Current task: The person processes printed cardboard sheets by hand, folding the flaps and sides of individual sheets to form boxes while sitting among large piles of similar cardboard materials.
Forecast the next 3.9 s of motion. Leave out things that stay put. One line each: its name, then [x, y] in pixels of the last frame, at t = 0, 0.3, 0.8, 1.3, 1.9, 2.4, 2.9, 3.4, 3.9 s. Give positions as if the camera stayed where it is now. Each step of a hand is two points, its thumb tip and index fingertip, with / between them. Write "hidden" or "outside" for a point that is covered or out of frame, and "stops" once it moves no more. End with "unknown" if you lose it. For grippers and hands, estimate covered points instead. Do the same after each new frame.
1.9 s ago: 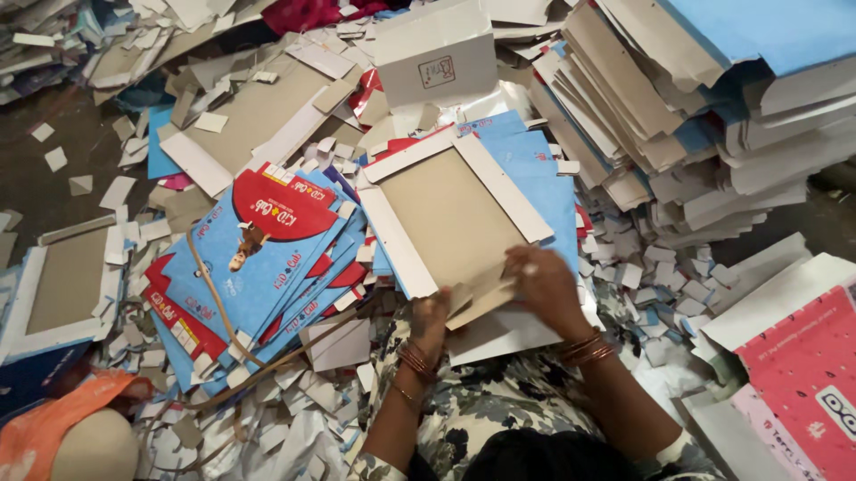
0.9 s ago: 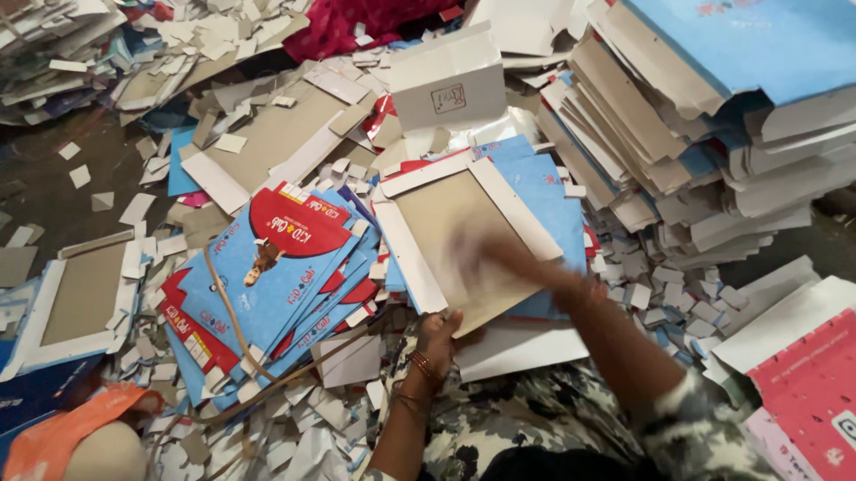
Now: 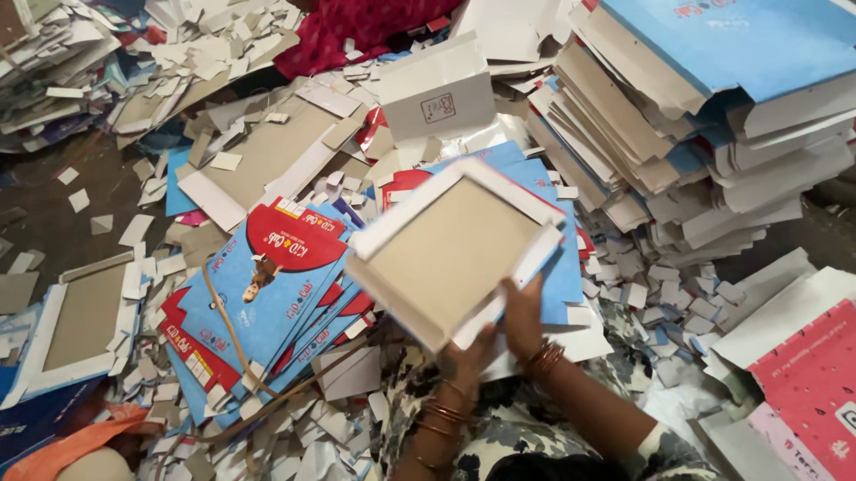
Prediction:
blue and red Kid Cub box sheet with child picture: [452, 251] [437, 243] [453, 263] [433, 268] [416, 255] [422, 257] [424, 260] [424, 262] [440, 259]
left hand: [487, 326]/[455, 308] [454, 327]/[451, 320] [449, 324]/[451, 311] [420, 318]/[441, 304] [443, 305]/[447, 296] [457, 316]/[458, 309] [454, 319]/[461, 312] [449, 320]/[452, 313] [443, 321]/[446, 315]
right hand: [504, 278]/[521, 261] [497, 295]/[532, 246] [483, 318]/[473, 307] [493, 317]/[485, 279] [506, 301]/[511, 255] [511, 282]/[503, 259] [505, 287]/[497, 250] [489, 274]/[505, 276] [467, 371]/[478, 373]

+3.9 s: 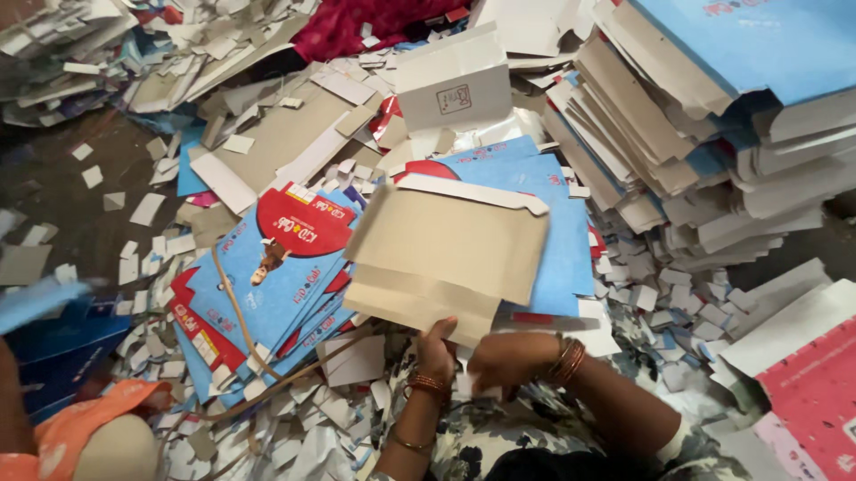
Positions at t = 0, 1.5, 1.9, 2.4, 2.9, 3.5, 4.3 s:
blue and red Kid Cub box sheet with child picture: [445, 254] [437, 303] [434, 303] [439, 297] [437, 292] [433, 288] [440, 288]
left hand: [448, 316]/[451, 310] [534, 388]/[528, 315] [528, 327]/[534, 286] [537, 315]/[554, 290] [540, 320]/[555, 291] [531, 306]/[490, 259] [524, 308]/[510, 263]
right hand: [471, 367]/[482, 369] [558, 310]/[542, 314] [545, 324]/[551, 303] [540, 326]/[546, 321] [565, 327]/[562, 322] [657, 218]/[659, 174] [546, 271]/[537, 262]

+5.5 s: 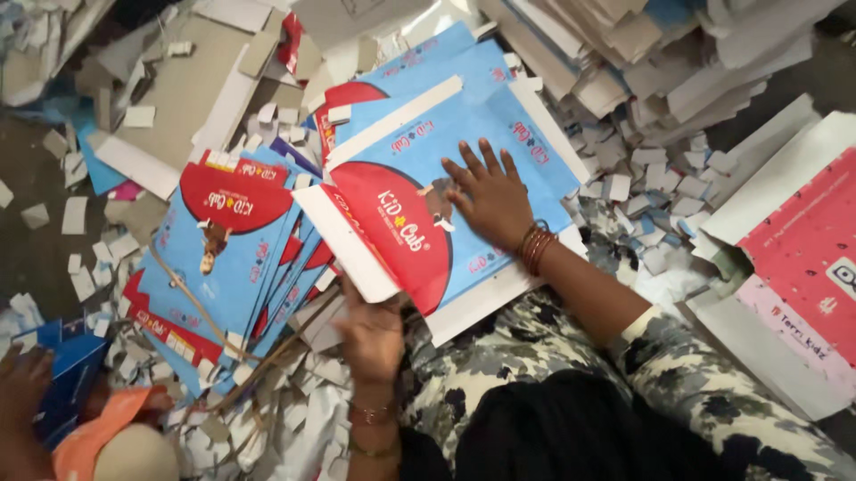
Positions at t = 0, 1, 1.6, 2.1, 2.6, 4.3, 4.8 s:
blue and red Kid Cub box sheet with child picture: [441, 207] [419, 212] [438, 227] [442, 266] [386, 188] outside outside
light blue Kid Cub box sheet: [515, 114] [515, 114] [515, 114] [515, 114] [515, 114] [515, 114] [431, 175]
left hand: [342, 308]/[347, 258] [340, 181]/[303, 162] [375, 230]/[338, 218] [344, 282]/[320, 270] [319, 284]/[285, 279] [438, 276]/[439, 258] [447, 259]/[450, 249]
right hand: [450, 195]/[444, 160] [455, 193]/[446, 154] [474, 253]/[486, 201] [566, 310]/[579, 314] [521, 297]/[503, 257] outside [452, 258]/[450, 210]

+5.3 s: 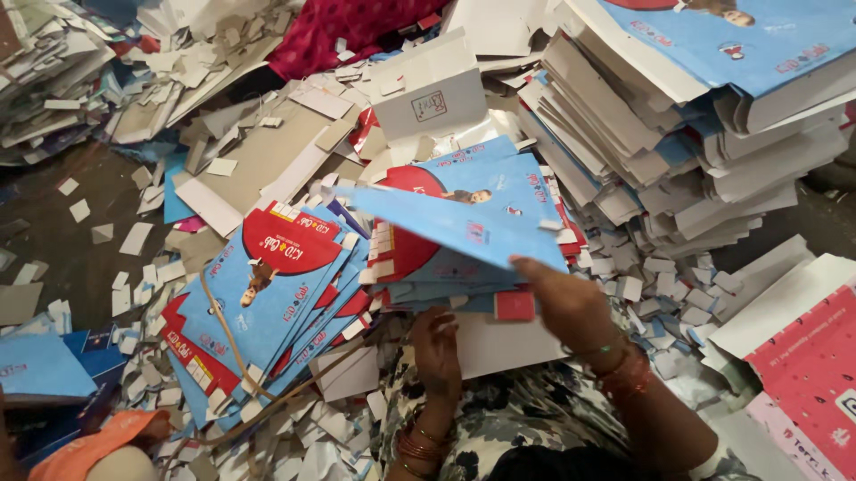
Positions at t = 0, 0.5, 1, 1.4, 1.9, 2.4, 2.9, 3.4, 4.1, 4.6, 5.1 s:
light blue Kid Cub box sheet: [461, 227] [438, 238] [379, 281] [421, 248] [432, 275] [355, 288] [310, 310] [337, 277] [354, 288] [352, 287] [417, 279]
left hand: [448, 326]/[443, 307] [440, 325]/[375, 327] [422, 339]/[411, 329] [453, 335]/[443, 324] [444, 328]/[449, 330] [410, 325]/[418, 333] [352, 348]/[343, 334] [355, 371]/[373, 326] [417, 336]/[415, 329] [411, 351]/[412, 345] [379, 337]/[346, 316]
right hand: [536, 284]/[515, 269] [505, 290]/[516, 269] [477, 337]/[494, 286] [474, 329]/[472, 345] [475, 333]/[482, 346] [462, 417]/[473, 413] [530, 195]/[573, 127] [477, 297]/[466, 287] [433, 369]/[442, 367] [459, 416]/[467, 407] [504, 302]/[475, 304]

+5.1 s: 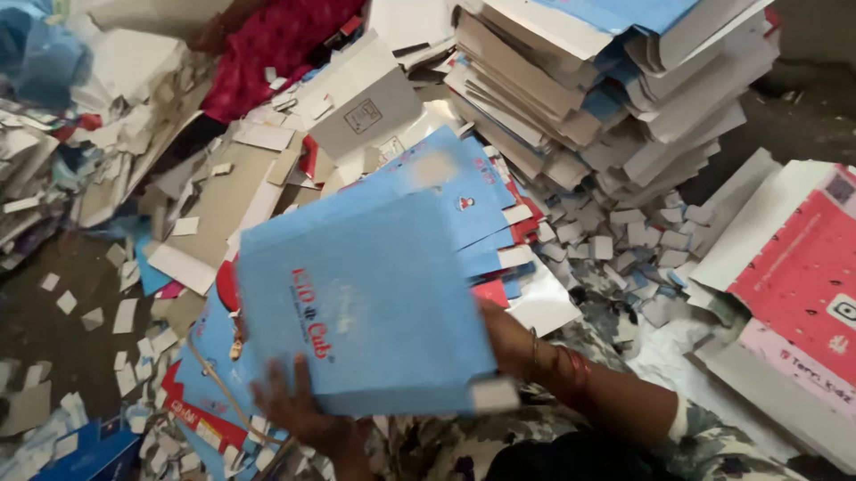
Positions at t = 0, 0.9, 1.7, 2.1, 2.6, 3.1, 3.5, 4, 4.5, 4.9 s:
light blue Kid Cub box sheet: [364, 305] [388, 236] [299, 344] [274, 344] [342, 273] [371, 276] [335, 281] [363, 300] [358, 284] [354, 261]
left hand: [344, 370]/[302, 359] [371, 349]/[368, 335] [405, 346]/[404, 345] [324, 368]/[325, 365] [395, 374]/[435, 369] [415, 357]/[451, 366] [413, 351]/[414, 352] [422, 354]/[430, 347] [404, 345]/[397, 333] [371, 358]/[391, 333]
right hand: [459, 303]/[435, 310] [464, 257]/[462, 242] [432, 384]/[405, 358] [425, 364]/[409, 336] [447, 297]/[457, 309] [445, 305]/[446, 313] [446, 304]/[437, 312] [449, 309]/[492, 246] [449, 320]/[471, 274] [482, 271]/[460, 272]

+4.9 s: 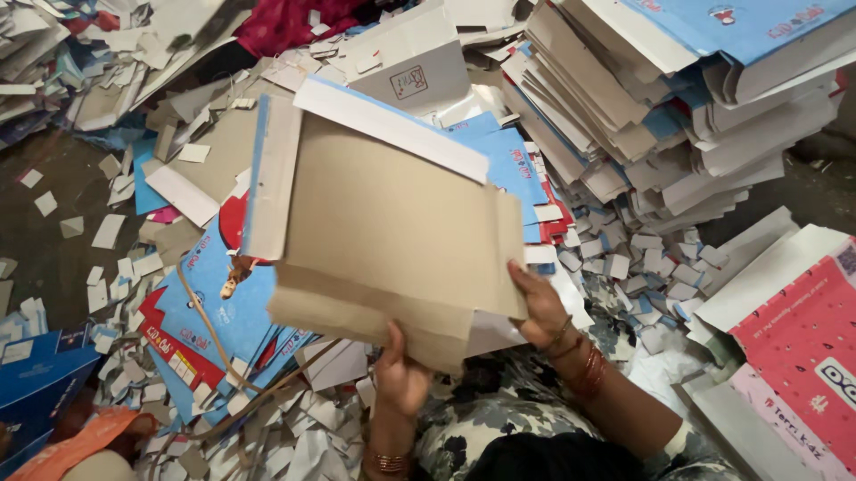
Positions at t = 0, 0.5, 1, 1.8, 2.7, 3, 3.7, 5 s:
light blue Kid Cub box sheet: [388, 227] [425, 238] [493, 309] [525, 310] [344, 240] [426, 294] [406, 284] [432, 261]
left hand: [387, 326]/[408, 306] [276, 347]/[268, 335] [416, 342]/[367, 297] [437, 331]/[408, 300] [305, 327]/[317, 288] [357, 327]/[369, 297] [383, 321]/[365, 297] [426, 320]/[424, 307]
right hand: [515, 263]/[490, 260] [566, 246]/[537, 247] [586, 249]/[550, 245] [606, 277]/[552, 272] [574, 271]/[588, 232] [512, 303]/[489, 283] [510, 356]/[500, 345] [461, 369]/[438, 316]

